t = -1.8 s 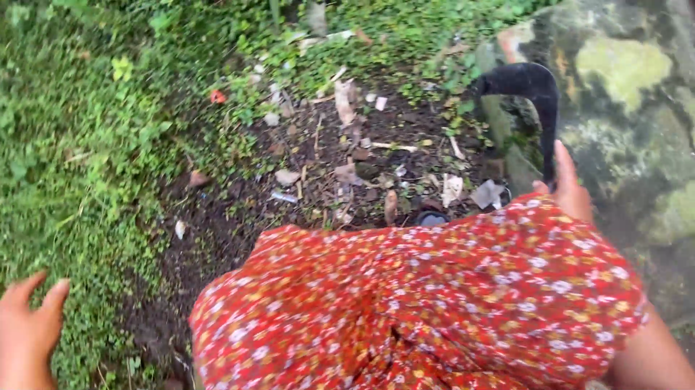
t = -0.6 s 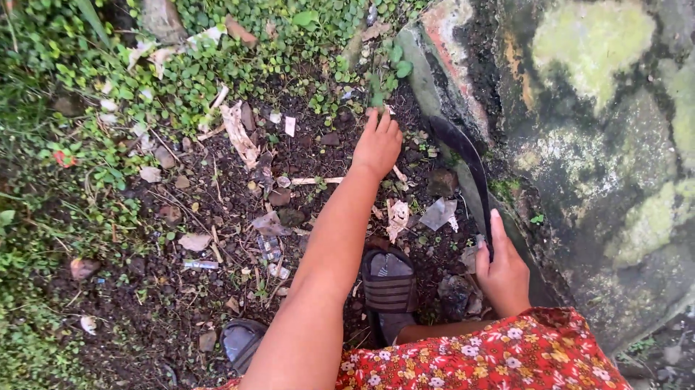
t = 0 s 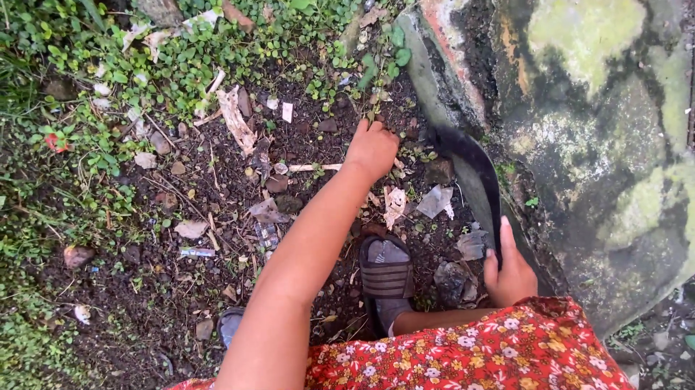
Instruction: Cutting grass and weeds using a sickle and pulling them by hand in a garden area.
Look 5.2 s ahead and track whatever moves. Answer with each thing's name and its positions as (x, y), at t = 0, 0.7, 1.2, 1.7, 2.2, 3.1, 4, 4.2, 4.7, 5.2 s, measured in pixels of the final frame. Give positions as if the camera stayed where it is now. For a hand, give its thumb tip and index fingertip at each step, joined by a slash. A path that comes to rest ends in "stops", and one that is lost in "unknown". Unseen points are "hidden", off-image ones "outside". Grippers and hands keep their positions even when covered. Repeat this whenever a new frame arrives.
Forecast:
curved sickle with wooden handle: (493, 206) (509, 200) (470, 111) (457, 112) (459, 160) (456, 134) (470, 157) (466, 108) (451, 139) (430, 133)
bunch of broad-leaved weeds: (374, 100) (369, 106) (368, 68) (371, 59) (349, 61) (368, 54) (352, 65) (348, 63) (323, 78) (310, 70)
left hand: (390, 151)/(389, 146) (304, 96)/(301, 118) (386, 108)/(365, 74) (379, 82)/(373, 74) (352, 78)/(340, 68) (373, 84)/(366, 59) (354, 90)/(355, 77) (354, 88)/(351, 74) (315, 95)/(312, 87) (341, 101)/(308, 80)
right hand: (488, 254)/(501, 222) (492, 247)/(511, 204) (457, 158)/(479, 110) (446, 154)/(463, 111) (447, 199)/(466, 156) (448, 181)/(462, 140) (451, 199)/(473, 157) (448, 156)/(468, 112) (441, 186)/(457, 140) (422, 175)/(437, 128)

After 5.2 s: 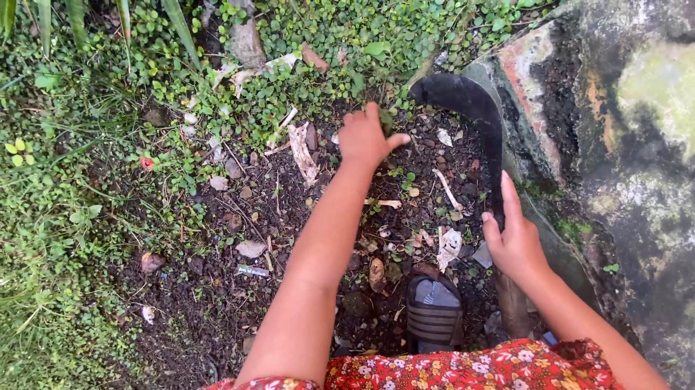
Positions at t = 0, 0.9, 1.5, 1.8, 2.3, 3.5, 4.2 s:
curved sickle with wooden handle: (495, 179) (489, 207) (483, 176) (474, 199) (478, 170) (510, 229) (488, 272)
bunch of broad-leaved weeds: (375, 106) (368, 134) (364, 111) (363, 113) (362, 106) (396, 168) (391, 196)
left hand: (402, 136)/(371, 114) (356, 146)/(356, 137) (382, 134)/(371, 120) (372, 134)/(373, 124) (362, 125)/(359, 110) (392, 191)/(393, 179) (387, 212)/(382, 207)
right hand: (483, 221)/(503, 174) (481, 240)/(495, 193) (474, 210)/(489, 166) (466, 230)/(479, 188) (467, 201)/(483, 158) (499, 259)/(513, 219) (483, 301)/(490, 262)

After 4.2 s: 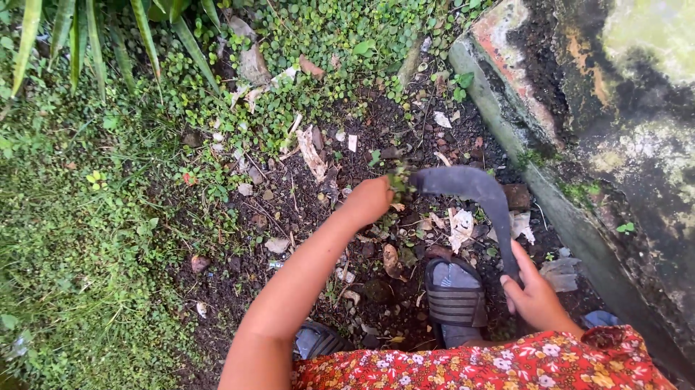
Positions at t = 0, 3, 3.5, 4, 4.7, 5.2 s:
curved sickle with wooden handle: (506, 247) hidden hidden (458, 109) (534, 115) (494, 131)
bunch of broad-leaved weeds: (399, 182) outside outside stops
left hand: (394, 197)/(391, 193) outside outside outside (140, 382)/(154, 378) outside

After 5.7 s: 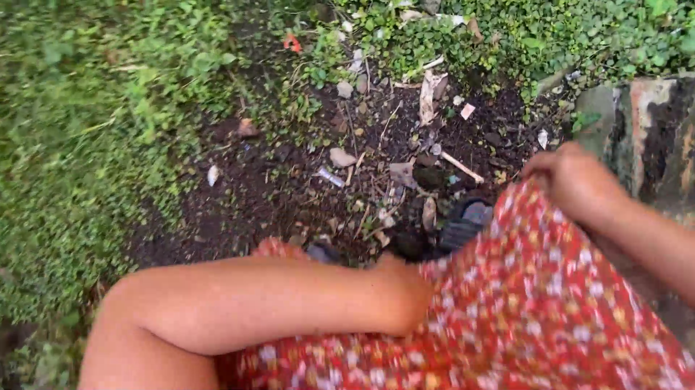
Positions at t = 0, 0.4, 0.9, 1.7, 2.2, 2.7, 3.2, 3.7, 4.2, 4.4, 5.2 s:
curved sickle with wooden handle: (604, 123) (584, 96) (562, 65) (515, 13) (551, 17) (495, 49) (577, 117) (497, 69) (578, 131) (545, 83) (573, 79)
grey angular stone: outside outside outside outside (473, 16) (467, 7) (459, 89) (462, 94) (465, 161) stops
pale bent husk strip: (434, 18) (434, 18) (434, 18) (434, 18) (434, 18) (437, 21) (439, 24) (409, 28) (414, 85) (425, 79) (445, 155)
tan dried husk piece: (429, 97) (429, 97) (429, 97) (429, 97) (429, 97) (429, 97) (439, 136) (427, 132) stops
left hand: (421, 327)/(415, 290) (405, 176)/(397, 171) (342, 75)/(331, 86) (396, 99)/(383, 97) (401, 90)/(385, 90) outside (422, 5)/(411, 1) (403, 1)/(389, 4) (402, 13)/(391, 9) (407, 86)/(408, 72) (436, 85)/(450, 40)
right hand: (537, 178)/(524, 180) (546, 148)/(534, 134) (563, 111)/(559, 93) (531, 48)/(520, 34) (564, 41)/(549, 22) (504, 68)/(501, 62) (611, 144)/(605, 131) (513, 96)/(510, 80) (606, 160)/(594, 152) (554, 105)/(550, 99) (564, 96)/(568, 93)

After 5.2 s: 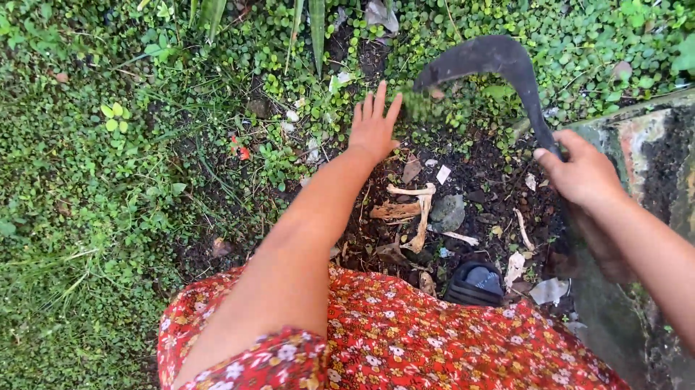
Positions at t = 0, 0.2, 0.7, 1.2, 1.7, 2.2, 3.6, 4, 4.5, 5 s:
curved sickle with wooden handle: (543, 132) (524, 124) (493, 143) (501, 124) (491, 128) (499, 130) (476, 161) (492, 147) (474, 181) (475, 135)
clump of small-leaved creeping weeds: (382, 100) (382, 100) (389, 67) (389, 58) (397, 51) (393, 65) (395, 78) (390, 82) (394, 89) (394, 89)
left hand: (397, 142)/(400, 93) (402, 117)/(400, 78) (387, 87)/(381, 91) (412, 92)/(382, 57) (378, 82)/(381, 70) (383, 85)/(383, 77) (376, 91)/(379, 80) (372, 98)/(378, 91) (379, 101)/(374, 88) (396, 123)/(383, 97)
right hand: (536, 156)/(540, 146) (518, 151)/(520, 147) (485, 159)/(480, 170) (495, 138)/(494, 142) (486, 144)/(484, 150) (493, 148)/(491, 155) (471, 178)/(466, 182) (485, 166)/(482, 173) (467, 197)/(468, 207) (465, 154)/(465, 159)

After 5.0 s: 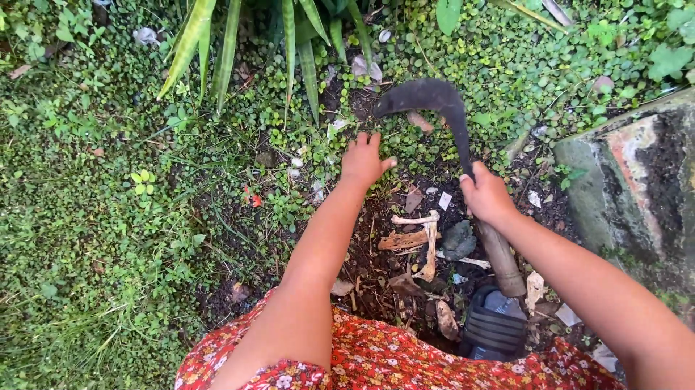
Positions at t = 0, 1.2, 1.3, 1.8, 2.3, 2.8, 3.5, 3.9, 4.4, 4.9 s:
curved sickle with wooden handle: (466, 163) (479, 217) (488, 229) (454, 197) (460, 201) (467, 239) (459, 189) (456, 184) (444, 210) (433, 163)
clump of small-leaved creeping weeds: (375, 135) (373, 177) (370, 174) (369, 176) (365, 174) (361, 195) (354, 148) (350, 148) (341, 148) (337, 133)
left hand: (391, 159)/(377, 136) (361, 174)/(364, 165) (358, 175)/(363, 170) (352, 176)/(355, 173) (350, 179)/(354, 180) (351, 202)/(353, 193) (350, 161)/(348, 150) (340, 156)/(341, 146) (326, 155)/(325, 153) (334, 150)/(334, 125)
right hand: (459, 181)/(461, 186) (477, 235)/(484, 236) (487, 250)/(493, 245) (450, 218)/(455, 221) (454, 225)/(462, 221) (468, 263)/(473, 257) (452, 211)/(460, 210) (449, 199)/(454, 203) (446, 231)/(450, 223) (423, 182)/(430, 181)

